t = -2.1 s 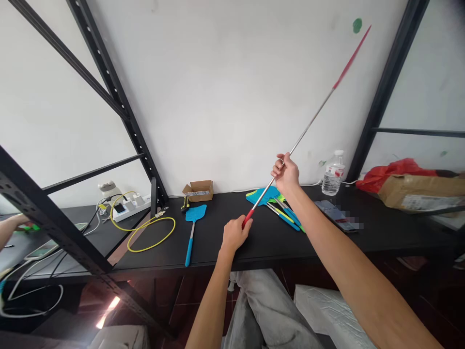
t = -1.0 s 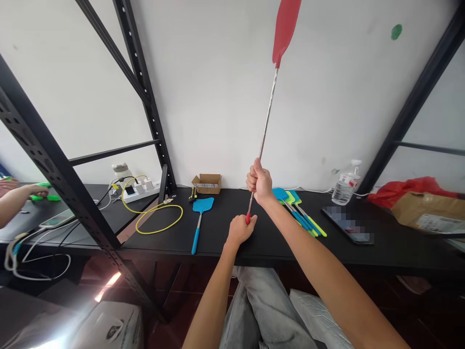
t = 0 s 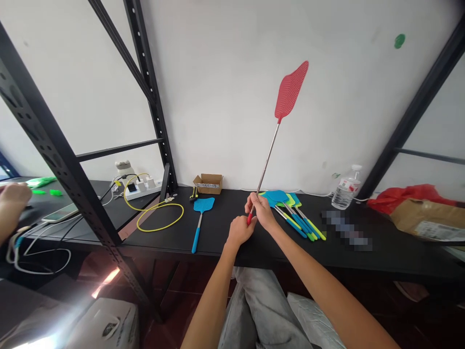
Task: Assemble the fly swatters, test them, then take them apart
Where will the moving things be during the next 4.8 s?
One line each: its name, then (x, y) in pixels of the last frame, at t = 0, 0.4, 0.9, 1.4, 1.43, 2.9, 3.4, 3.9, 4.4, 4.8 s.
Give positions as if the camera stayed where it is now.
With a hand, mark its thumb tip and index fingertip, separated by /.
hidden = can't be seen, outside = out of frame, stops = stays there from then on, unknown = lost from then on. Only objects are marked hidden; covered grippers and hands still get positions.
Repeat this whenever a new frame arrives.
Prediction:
red fly swatter: (273, 143) (290, 146) (290, 139) (261, 166) (258, 168) (254, 191) (278, 187) (282, 202) (280, 204) (279, 205)
right hand: (254, 194)/(249, 205) (293, 123)/(285, 133) (298, 99)/(295, 130) (261, 143)/(265, 165) (259, 145)/(264, 166) (248, 198)/(248, 211) (264, 200)/(261, 202) (292, 212)/(292, 212) (283, 217)/(288, 207) (285, 215)/(289, 207)

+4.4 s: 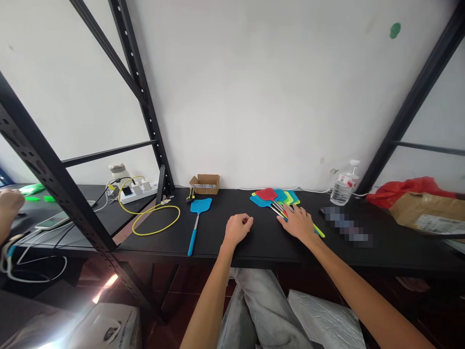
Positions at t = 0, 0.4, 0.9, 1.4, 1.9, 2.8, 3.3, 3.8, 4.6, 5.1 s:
blue fly swatter: (196, 223) (196, 223) (196, 223) (198, 222) (240, 212) (258, 215) (261, 214) (260, 215) (260, 214) (254, 216)
left hand: (251, 218)/(250, 228) (252, 218)/(251, 228) (242, 215)/(243, 219) (204, 217)/(201, 221) (242, 211)/(240, 209) (259, 215)/(259, 214) (259, 216)/(257, 214) (259, 216)/(257, 216) (253, 218)/(252, 220) (240, 221)/(239, 225)
right hand: (280, 215)/(285, 205) (283, 214)/(286, 205) (282, 214)/(287, 204) (265, 221)/(261, 209) (260, 210)/(253, 211) (262, 208)/(260, 210) (268, 207)/(263, 209) (269, 209)/(261, 209) (269, 208)/(267, 208) (270, 207)/(268, 209)

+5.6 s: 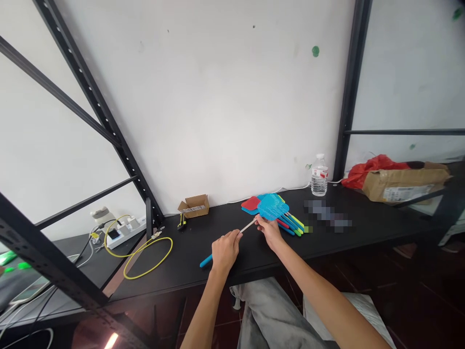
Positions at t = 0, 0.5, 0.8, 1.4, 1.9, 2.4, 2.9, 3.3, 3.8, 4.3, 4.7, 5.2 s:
blue fly swatter: (244, 229) (244, 231) (243, 231) (244, 226) (242, 228) (234, 230) (246, 224) (241, 225) (247, 225) (247, 221) (253, 217) (253, 218)
left hand: (239, 234)/(239, 234) (238, 237)/(237, 246) (236, 236)/(237, 242) (239, 231)/(240, 232) (245, 226)/(243, 230) (229, 235)/(228, 238) (245, 228)/(245, 225) (233, 230)/(234, 232) (237, 233)/(237, 231) (232, 230)/(233, 229) stops
right hand: (257, 216)/(257, 218) (256, 216)/(254, 219) (258, 214)/(255, 218) (255, 215)/(253, 217) (255, 211)/(255, 215) (262, 208)/(260, 212) (251, 216)/(246, 222) (256, 212)/(252, 217) (243, 226)/(239, 230) (252, 215)/(247, 220) (261, 208)/(256, 214) (255, 213)/(251, 218)

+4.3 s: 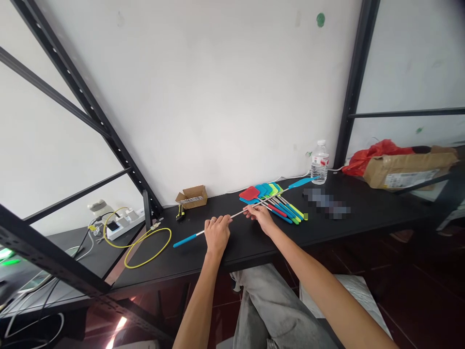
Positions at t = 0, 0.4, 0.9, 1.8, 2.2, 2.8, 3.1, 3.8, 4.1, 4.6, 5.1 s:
blue fly swatter: (243, 211) (250, 207) (250, 208) (259, 205) (264, 204) (262, 203) (262, 202) (266, 183) (265, 173) (253, 166) (228, 180)
left hand: (229, 220)/(229, 219) (223, 219)/(224, 218) (226, 220)/(226, 219) (212, 223)/(214, 224) (219, 224)/(218, 223) (224, 226)/(225, 222) (226, 228)/(229, 222) (230, 224)/(228, 227) (231, 225)/(228, 236) stops
right hand: (248, 205)/(244, 210) (257, 198)/(253, 204) (252, 203)/(248, 208) (266, 196)/(262, 203) (265, 197)/(262, 205) (250, 207)/(246, 212) (244, 211)/(240, 216) (244, 198)/(238, 203) (264, 163)/(255, 167) (244, 167)/(240, 178) (218, 189)/(216, 202)

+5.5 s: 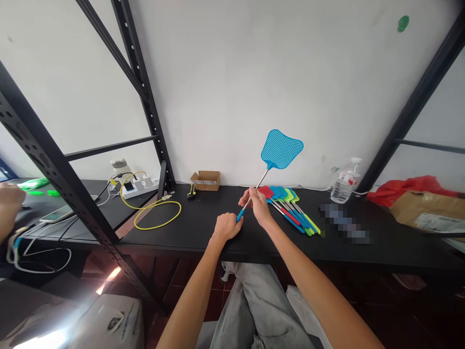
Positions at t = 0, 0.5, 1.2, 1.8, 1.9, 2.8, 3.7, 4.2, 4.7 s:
red fly swatter: (277, 205) (277, 205) (277, 205) (277, 205) (277, 205) (273, 204) (225, 209) (228, 210) (218, 211)
blue fly swatter: (264, 177) (269, 179) (256, 193) (273, 185) (281, 190) (284, 203) (238, 208) (236, 209) (223, 208)
bunch of blue and green fly swatters: (291, 208) (291, 208) (291, 208) (291, 208) (291, 208) (282, 205) (236, 208) (239, 209) (228, 209)
metal telescopic swatter rod: hidden hidden hidden hidden hidden hidden hidden (250, 217) (263, 212)
lime green swatter handle: hidden hidden hidden hidden hidden hidden hidden (253, 234) (273, 230)
left hand: (242, 217)/(235, 224) (242, 215)/(235, 226) (241, 216)/(234, 224) (248, 220)/(239, 227) (247, 220)/(238, 227) (246, 219)/(237, 227) (235, 207)/(235, 212) (252, 225)/(253, 215) (238, 229)/(240, 223)
right hand: (252, 186)/(245, 196) (289, 159)/(269, 162) (262, 182)/(248, 187) (268, 191)/(265, 194) (279, 195)/(279, 195) (281, 216)/(288, 200) (231, 226)/(240, 206) (253, 217)/(253, 214) (263, 217)/(265, 217)

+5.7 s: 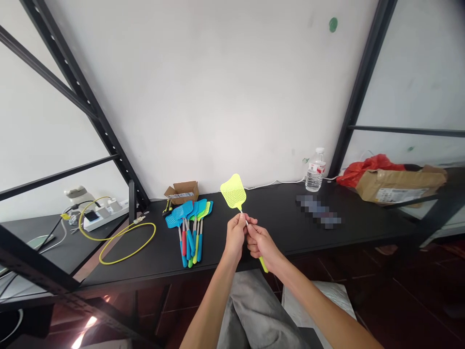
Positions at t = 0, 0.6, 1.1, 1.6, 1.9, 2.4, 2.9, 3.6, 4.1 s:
lime green swatter head: (233, 191) (183, 172) (227, 191) (256, 198) (271, 202) (233, 214) (274, 209) stops
metal telescopic swatter rod: (246, 223) (208, 216) (228, 235) (250, 255) (233, 250) (227, 247) (236, 219) (254, 220) (251, 221)
lime green swatter handle: (261, 259) (256, 240) (251, 230) (245, 220) (245, 220) (232, 235) (231, 229) (231, 222) hidden
left hand: (245, 212)/(249, 221) (199, 192)/(203, 197) unknown
right hand: (246, 223)/(249, 234) (250, 234)/(250, 244) (235, 212)/(231, 211) unknown

